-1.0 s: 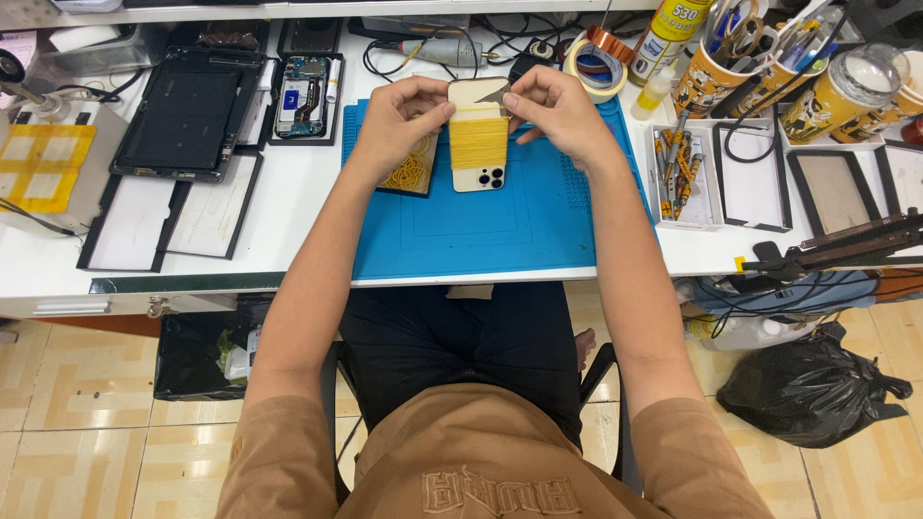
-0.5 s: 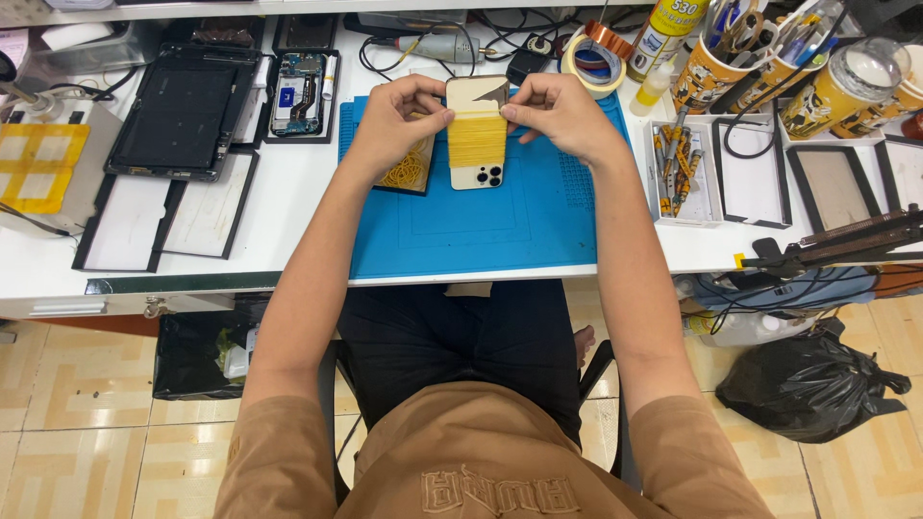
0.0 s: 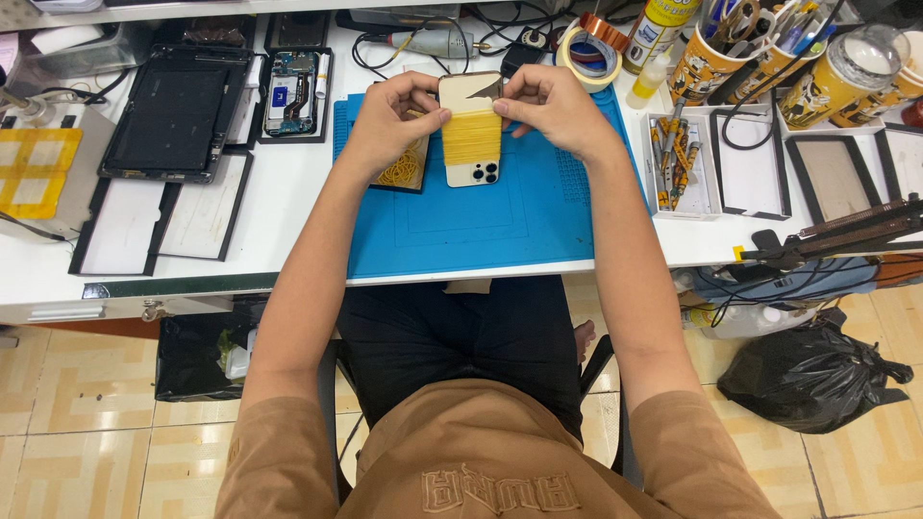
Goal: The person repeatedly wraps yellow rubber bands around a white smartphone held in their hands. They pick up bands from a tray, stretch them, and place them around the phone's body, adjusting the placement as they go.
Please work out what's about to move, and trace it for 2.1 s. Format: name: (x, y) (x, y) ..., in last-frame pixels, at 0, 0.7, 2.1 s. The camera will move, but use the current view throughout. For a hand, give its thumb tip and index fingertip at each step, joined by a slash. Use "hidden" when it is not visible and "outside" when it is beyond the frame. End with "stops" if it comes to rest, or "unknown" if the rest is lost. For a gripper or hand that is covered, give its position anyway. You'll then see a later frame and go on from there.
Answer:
white smartphone wrapped in yellow bands: (472, 130) (471, 131) (477, 160)
left hand: (449, 112)/(448, 92) (450, 117)/(449, 97) (418, 97)/(414, 83)
right hand: (494, 105)/(502, 106) (489, 106)/(495, 101) (463, 132)/(447, 95)

